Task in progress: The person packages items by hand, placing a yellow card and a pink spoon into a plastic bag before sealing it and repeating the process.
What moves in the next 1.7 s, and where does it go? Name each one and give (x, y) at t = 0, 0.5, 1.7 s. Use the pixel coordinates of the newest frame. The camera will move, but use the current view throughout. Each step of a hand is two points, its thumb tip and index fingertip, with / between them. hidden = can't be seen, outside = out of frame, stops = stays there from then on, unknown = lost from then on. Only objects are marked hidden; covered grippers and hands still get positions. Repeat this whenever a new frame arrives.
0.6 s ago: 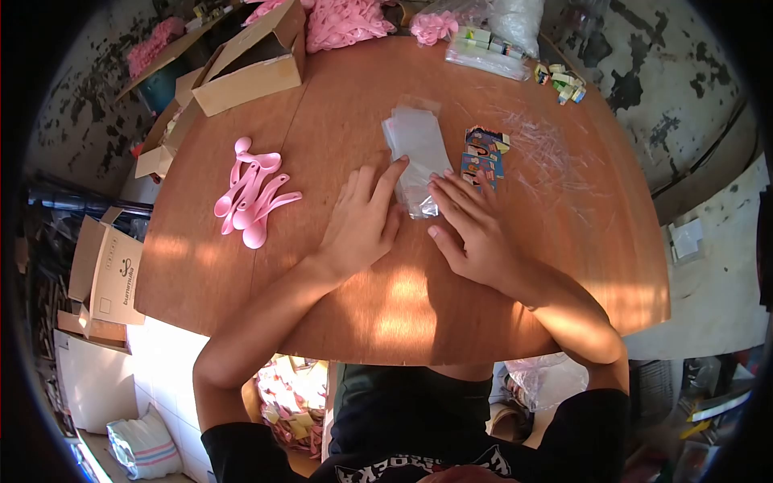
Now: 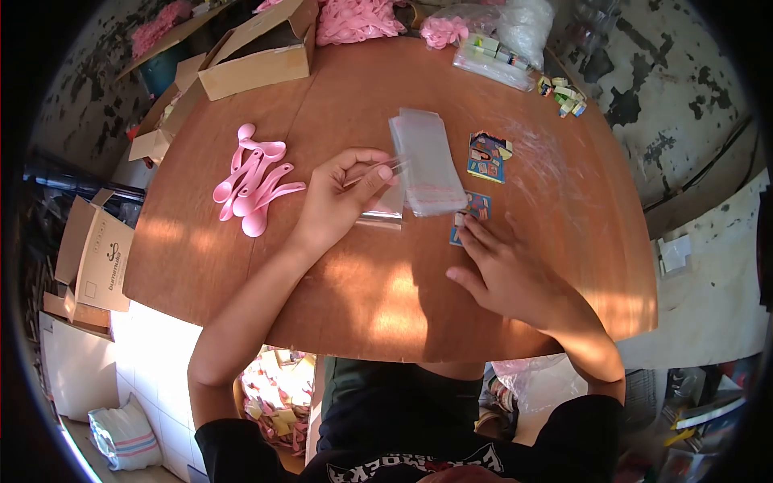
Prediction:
clear plastic bag: (384, 193) (387, 197) (407, 233)
blue printed card with yellow back: (472, 217) (461, 343) (439, 167)
left hand: (388, 171)/(388, 159) (384, 168)/(396, 175) (417, 213)/(424, 207)
right hand: (456, 270)/(469, 228) (493, 367)/(485, 361) (480, 149)/(477, 139)

